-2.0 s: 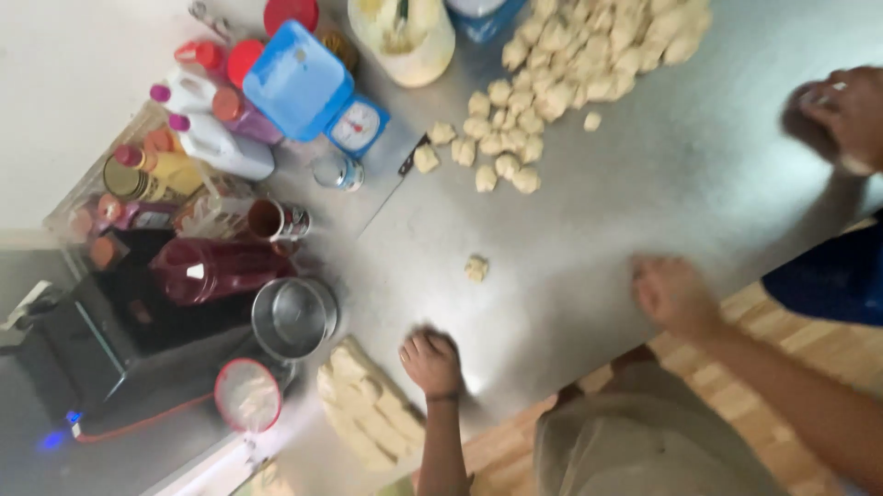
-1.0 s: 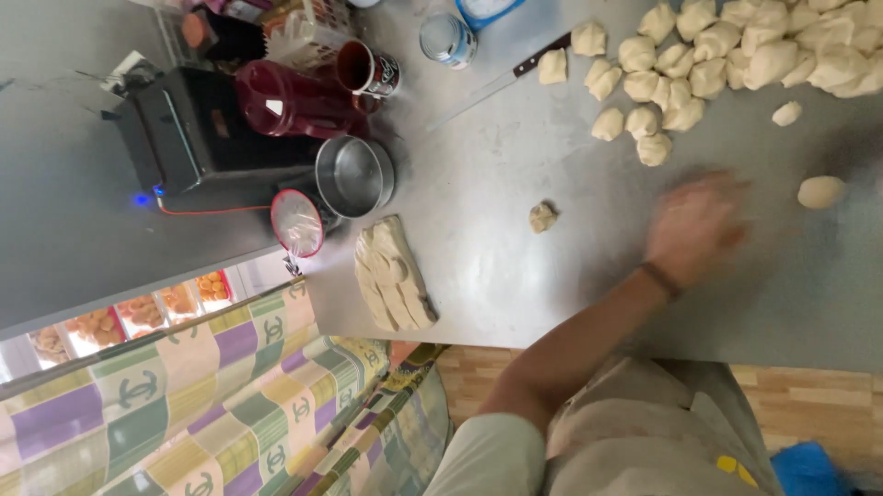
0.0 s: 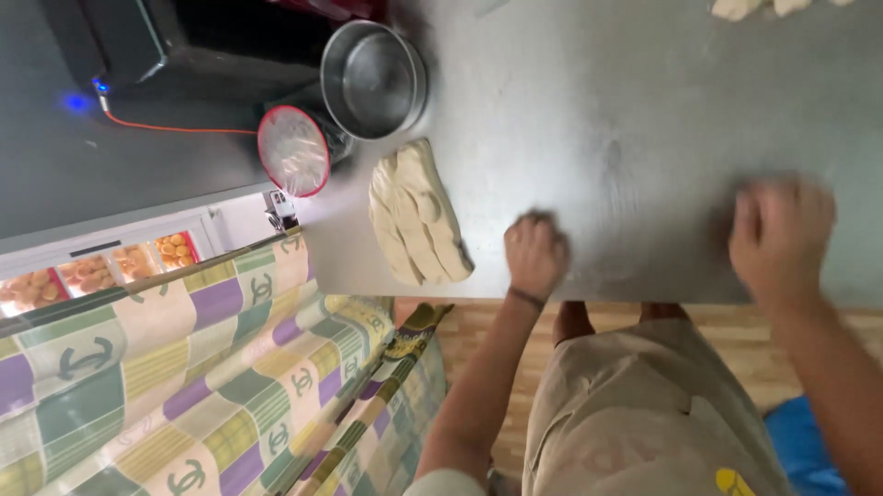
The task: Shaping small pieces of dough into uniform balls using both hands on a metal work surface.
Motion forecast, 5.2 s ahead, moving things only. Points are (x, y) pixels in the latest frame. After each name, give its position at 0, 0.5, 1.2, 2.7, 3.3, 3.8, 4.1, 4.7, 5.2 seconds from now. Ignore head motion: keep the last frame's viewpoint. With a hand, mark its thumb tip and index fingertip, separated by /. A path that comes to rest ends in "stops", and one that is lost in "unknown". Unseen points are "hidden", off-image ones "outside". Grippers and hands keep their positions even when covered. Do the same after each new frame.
small dough ball: hidden hidden hidden hidden hidden hidden hidden (841, 198) outside
left hand: (552, 223)/(545, 213) (578, 198)/(576, 186) (542, 210)/(540, 205) (555, 213)/(555, 202) (526, 204)/(526, 195) (514, 191)/(512, 182) (552, 197)/(551, 181) (686, 172)/(686, 170) outside
right hand: (749, 197)/(760, 197) (722, 157)/(731, 151) (783, 243)/(780, 221) (766, 204)/(775, 178) (802, 221)/(819, 195) (803, 232)/(819, 207) (773, 242)/(784, 215) (833, 223)/(849, 194) outside

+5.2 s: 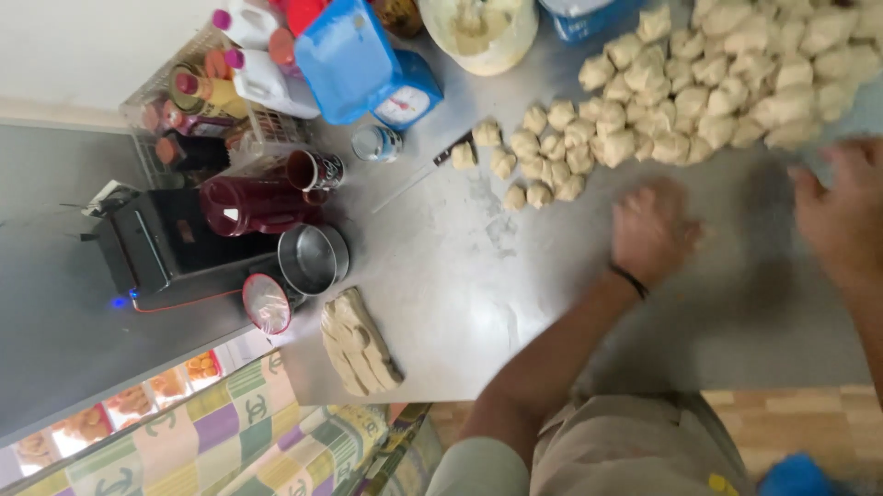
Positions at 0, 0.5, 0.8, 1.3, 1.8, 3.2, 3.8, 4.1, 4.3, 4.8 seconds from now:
small dough ball: (702, 272) (830, 213) (830, 213) hidden hidden hidden hidden hidden hidden hidden
small dough ball: hidden (481, 303) hidden hidden hidden hidden hidden hidden (523, 302) (678, 241)
small dough ball: hidden (634, 215) hidden hidden hidden hidden hidden hidden (599, 336) hidden
left hand: (691, 219)/(679, 185) (492, 301)/(487, 280) (432, 320)/(424, 306) (439, 344)/(434, 331) (455, 358)/(452, 351) (452, 339)/(449, 327) (425, 329)/(423, 320) (443, 303)/(438, 293) (516, 317)/(514, 303) (552, 236)/(536, 200)
right hand: (790, 170)/(811, 150) (651, 229)/(654, 234) (591, 324)/(603, 310) (580, 357)/(592, 348) (579, 347)/(585, 332) (579, 331)/(578, 308) (612, 348)/(622, 345) (574, 311)/(585, 295) (591, 348)/(584, 326) (718, 205)/(737, 179)

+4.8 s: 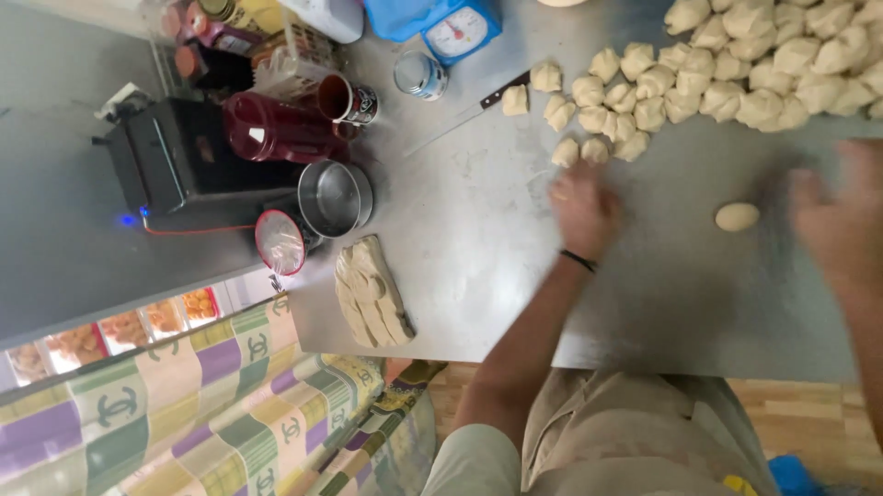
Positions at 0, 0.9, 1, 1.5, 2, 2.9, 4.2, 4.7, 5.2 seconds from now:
small dough ball: (595, 150) hidden hidden hidden hidden hidden hidden (558, 273) (749, 214)
small dough ball: (631, 146) hidden hidden hidden hidden hidden hidden (642, 331) hidden
left hand: (603, 197)/(594, 154) (432, 245)/(431, 238) (452, 254)/(453, 248) (453, 234)/(451, 235) (458, 237)/(453, 230) (442, 269)/(436, 258) (444, 298)/(444, 291) (561, 287)/(564, 284) (656, 199)/(622, 163)
right hand: (805, 175)/(838, 146) (581, 230)/(596, 223) (554, 225)/(565, 231) (570, 225)/(569, 233) (582, 237)/(583, 231) (624, 276)/(630, 258) (622, 357)/(643, 341) (637, 348)/(634, 328) (799, 155)/(809, 132)

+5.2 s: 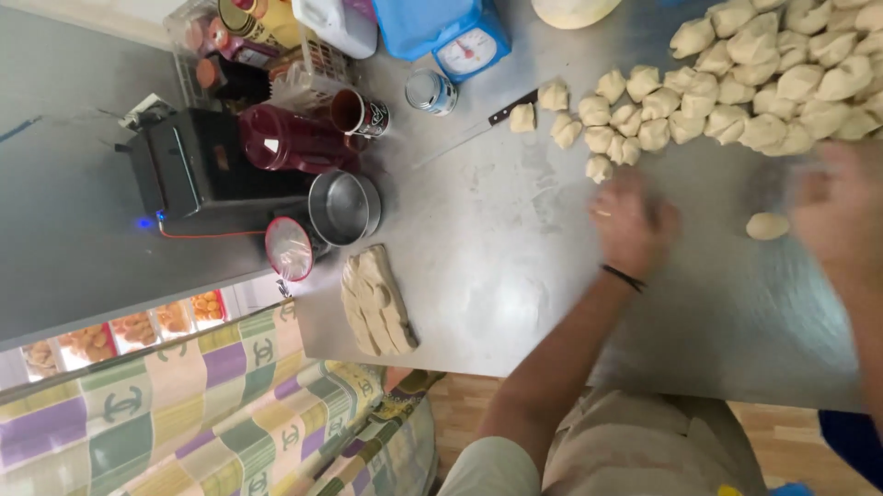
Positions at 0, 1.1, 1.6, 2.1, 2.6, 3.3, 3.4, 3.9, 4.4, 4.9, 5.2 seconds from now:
left hand: (667, 208)/(633, 171) (463, 306)/(461, 294) (466, 284)/(463, 281) (449, 271)/(447, 264) (455, 270)/(453, 262) (446, 332)/(444, 323) (436, 304)/(436, 297) (435, 301)/(434, 291) (433, 291)/(432, 284) (427, 274)/(423, 264) (426, 299)/(424, 291)
right hand: (813, 166)/(824, 143) (570, 301)/(573, 309) (588, 268)/(596, 265) (587, 250)/(592, 246) (596, 269)/(597, 261) (627, 352)/(634, 335) (643, 318)/(650, 302) (656, 328)/(661, 311) (641, 322)/(647, 307) (620, 311)/(634, 304) (617, 359)/(630, 345)

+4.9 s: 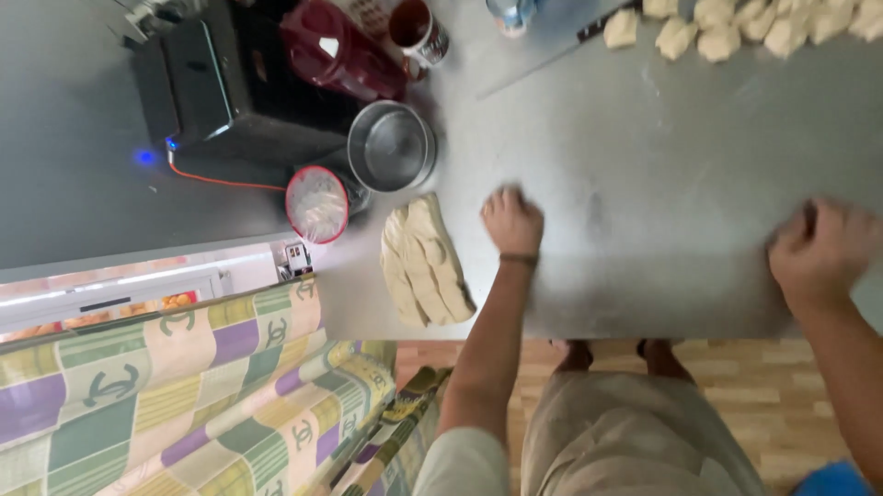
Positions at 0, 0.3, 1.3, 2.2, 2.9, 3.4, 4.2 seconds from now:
left hand: (522, 206)/(519, 193) (523, 234)/(521, 225) (831, 94)/(804, 74) (529, 189)/(522, 178) (561, 184)/(556, 180) (556, 187)/(549, 181) (538, 251)/(536, 240)
right hand: (799, 214)/(810, 207) (788, 277)/(802, 261) unknown

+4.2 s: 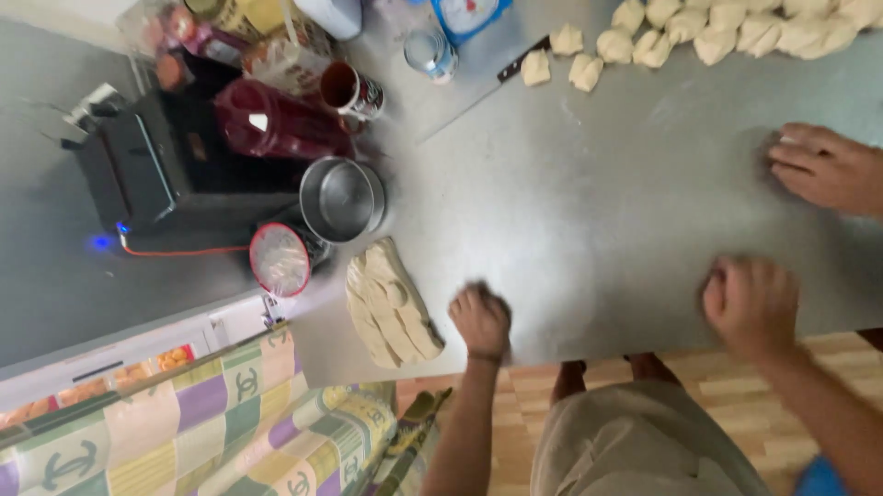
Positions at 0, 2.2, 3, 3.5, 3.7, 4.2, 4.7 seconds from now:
small dough ball: hidden (590, 68) (488, 323) hidden hidden hidden hidden
left hand: (489, 297)/(487, 286) (845, 148)/(848, 123) (499, 312)/(480, 288) (518, 294)/(514, 283) (489, 290)/(484, 278) (501, 305)/(498, 293) (502, 302)/(500, 289)
right hand: (710, 276)/(713, 267) outside (711, 283)/(722, 264) (628, 259)/(633, 246) (704, 264)/(709, 250) (705, 260)/(709, 241) (715, 268)/(717, 243)

